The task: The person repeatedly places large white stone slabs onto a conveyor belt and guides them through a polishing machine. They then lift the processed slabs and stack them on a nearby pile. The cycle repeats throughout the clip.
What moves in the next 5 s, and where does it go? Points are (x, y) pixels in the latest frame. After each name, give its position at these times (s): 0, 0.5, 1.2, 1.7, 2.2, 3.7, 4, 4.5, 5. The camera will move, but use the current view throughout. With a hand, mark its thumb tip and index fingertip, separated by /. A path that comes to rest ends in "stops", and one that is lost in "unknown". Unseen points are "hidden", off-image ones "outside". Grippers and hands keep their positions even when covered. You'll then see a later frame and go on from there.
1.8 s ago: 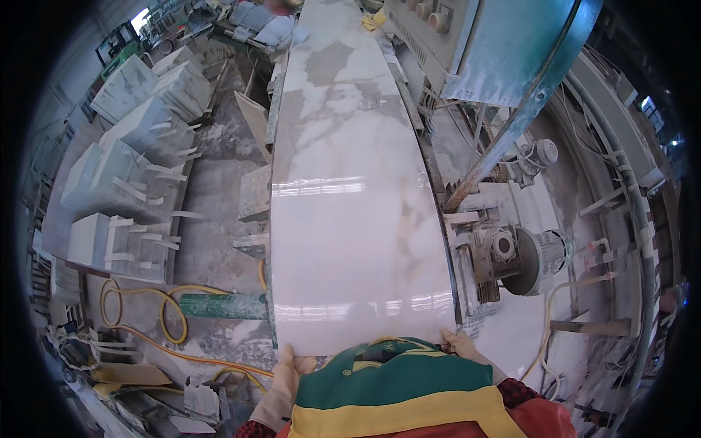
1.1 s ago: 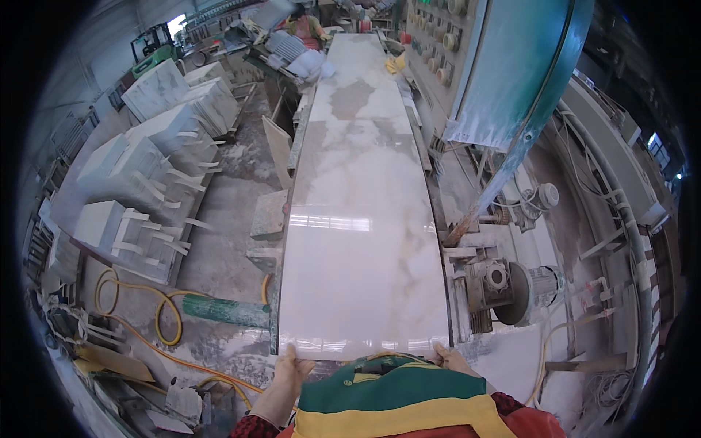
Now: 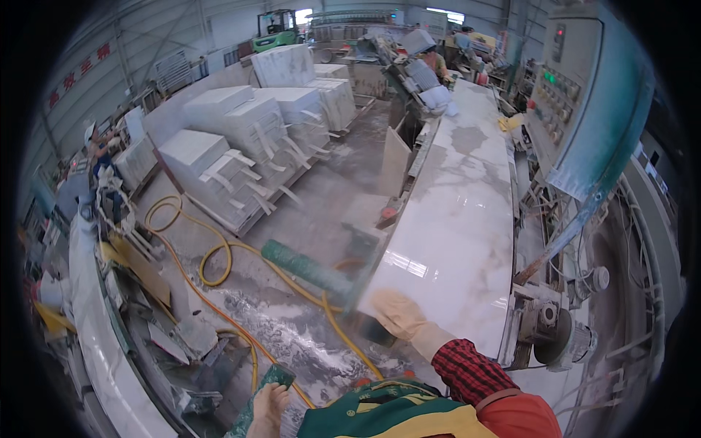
white marble slab with grey veins: (118, 389) (118, 389) (118, 389) (118, 389) (118, 389) (150, 420) (154, 424) stops
left hand: (268, 383)/(277, 385) (221, 391)/(224, 390) outside outside outside outside outside outside outside
right hand: (380, 314)/(374, 300) (452, 334)/(449, 322) (477, 385)/(478, 381) (427, 396)/(431, 394) (353, 425)/(358, 419) outside/(178, 430) (184, 433)/(173, 417) (164, 423)/(155, 408) outside/(166, 424)

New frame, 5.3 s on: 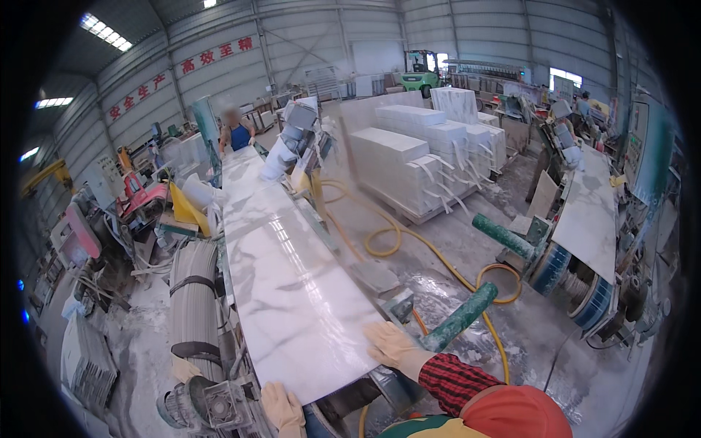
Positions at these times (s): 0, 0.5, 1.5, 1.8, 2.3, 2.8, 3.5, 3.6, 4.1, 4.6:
white marble slab with grey veins: (309, 331) (310, 336) (313, 342) (315, 344) (319, 350) (322, 350) (322, 357) stops
left hand: (292, 395)/(279, 385) (291, 380)/(277, 365) (285, 375)/(272, 360) (284, 376)/(271, 363) (286, 378)/(273, 364) (286, 379)/(266, 366) (290, 383)/(278, 368) stops
right hand: (371, 349)/(367, 331) (378, 352)/(376, 335) (364, 341)/(361, 323) (366, 341)/(361, 324) (369, 340)/(364, 324) (371, 342)/(367, 325) (360, 318)/(356, 301) (360, 317)/(356, 301) (388, 353)/(384, 334) (410, 379)/(408, 359)

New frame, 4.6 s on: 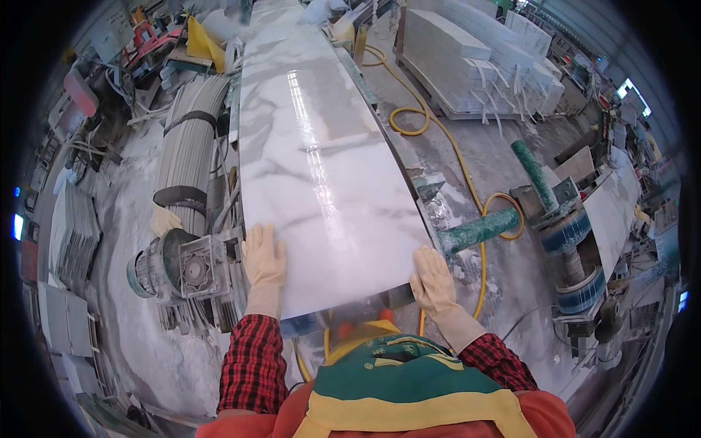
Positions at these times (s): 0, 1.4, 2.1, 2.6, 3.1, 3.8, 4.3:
white marble slab with grey veins: (331, 224) (335, 231) (332, 236) (335, 238) (330, 245) (337, 246) (337, 245)
left hand: (281, 245)/(268, 226) (287, 291)/(277, 269) (292, 274)/(280, 250) (294, 284)/(282, 260) (290, 281)/(279, 257) (302, 321)/(293, 297) (281, 260)/(272, 238)
right hand: (414, 276)/(419, 252) (410, 266)/(413, 242) (374, 202)/(378, 177) (363, 165)/(368, 142) (381, 219)/(388, 191) (391, 278)/(405, 251) (391, 284)/(406, 258)

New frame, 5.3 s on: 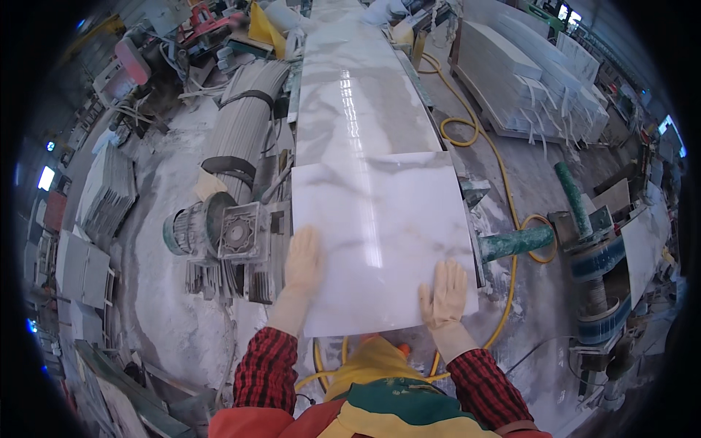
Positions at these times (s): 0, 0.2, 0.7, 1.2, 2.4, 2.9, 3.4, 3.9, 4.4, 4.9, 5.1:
white marble slab with grey veins: (382, 239) (383, 242) (391, 246) (390, 251) (382, 253) (483, 239) (570, 283) (575, 303) (592, 296) (601, 287) (601, 286)
left hand: (322, 253)/(316, 229) (324, 298)/(318, 273) (324, 345)/(323, 323) (321, 353)/(324, 332) (337, 166)/(322, 167) (411, 146)/(381, 140) (532, 232)/(519, 243) (567, 248)/(550, 250) (584, 247)/(569, 247) (591, 243)/(577, 244) (580, 241)/(565, 244)
right hand: (424, 288)/(443, 264) (421, 285)/(439, 262) (427, 302)/(435, 282) (419, 334)/(414, 329) (388, 318)/(386, 312) (481, 319)/(475, 313) (603, 332)/(597, 331) (588, 344)/(592, 340) (593, 344)/(593, 345) (577, 357)/(581, 352) (582, 352)/(576, 350)

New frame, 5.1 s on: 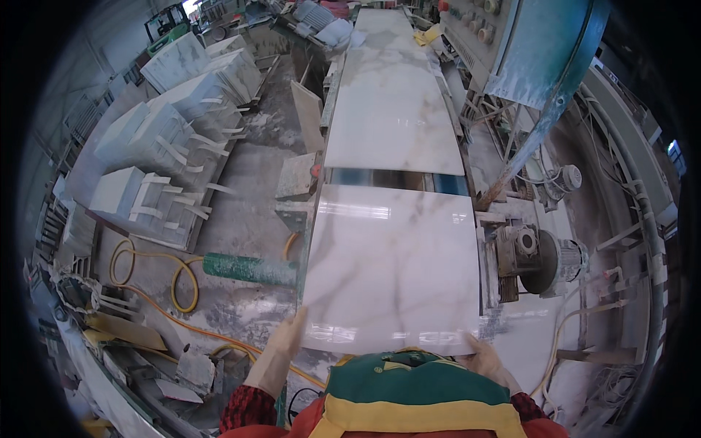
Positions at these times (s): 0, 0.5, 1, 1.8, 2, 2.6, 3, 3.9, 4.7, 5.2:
white marble slab with grey veins: (393, 266) (397, 234) (394, 229) (397, 219) (396, 221) (388, 229) (377, 232) (366, 244) stops
white marble slab with grey patches: (149, 427) (149, 427) (149, 427) (149, 427) (149, 427) (149, 427) (149, 427) (149, 427) (149, 427) (204, 433)
left hand: (304, 308)/(304, 317) (309, 299)/(316, 311) (308, 300)/(310, 309) (311, 286)/(307, 303) (300, 286)/(299, 304) (272, 364)/(274, 366) (234, 416)/(241, 417) outside outside outside
right hand: (464, 340)/(459, 331) (467, 315)/(462, 332) (460, 329)/(458, 337) (470, 303)/(460, 314) (476, 310)/(472, 321) (333, 298)/(321, 283) (349, 289)/(340, 282) (438, 343)/(440, 334) (371, 411)/(375, 402) outside

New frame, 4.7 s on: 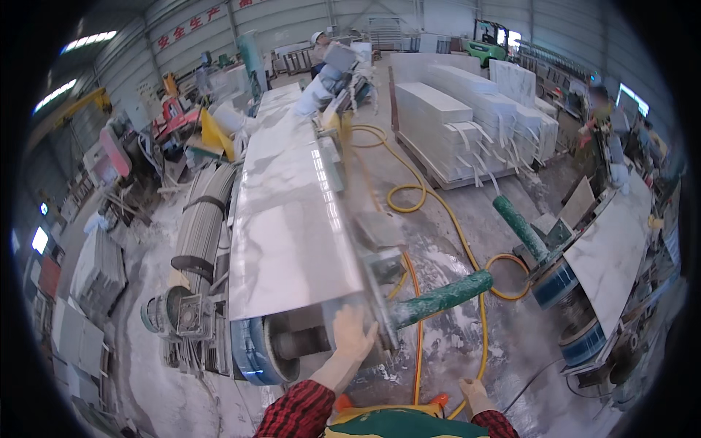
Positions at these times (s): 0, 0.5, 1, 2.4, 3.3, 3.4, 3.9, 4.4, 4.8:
white marble slab with grey patches: (290, 252) (304, 254) (304, 255) (299, 273) (305, 272) (305, 273) (305, 275) (306, 279) (307, 281)
left hand: (376, 327)/(360, 306) (269, 308)/(256, 291) (276, 312)/(264, 296) (264, 303)/(255, 288) (267, 305)/(256, 291) (267, 306)/(256, 291) (267, 310)/(256, 293) stops
right hand: (458, 380)/(462, 381) (416, 339)/(424, 328) (354, 303)/(358, 286) (334, 269)/(336, 251) (339, 272)/(340, 256) (340, 272)/(341, 257) (339, 274)/(341, 259) stops

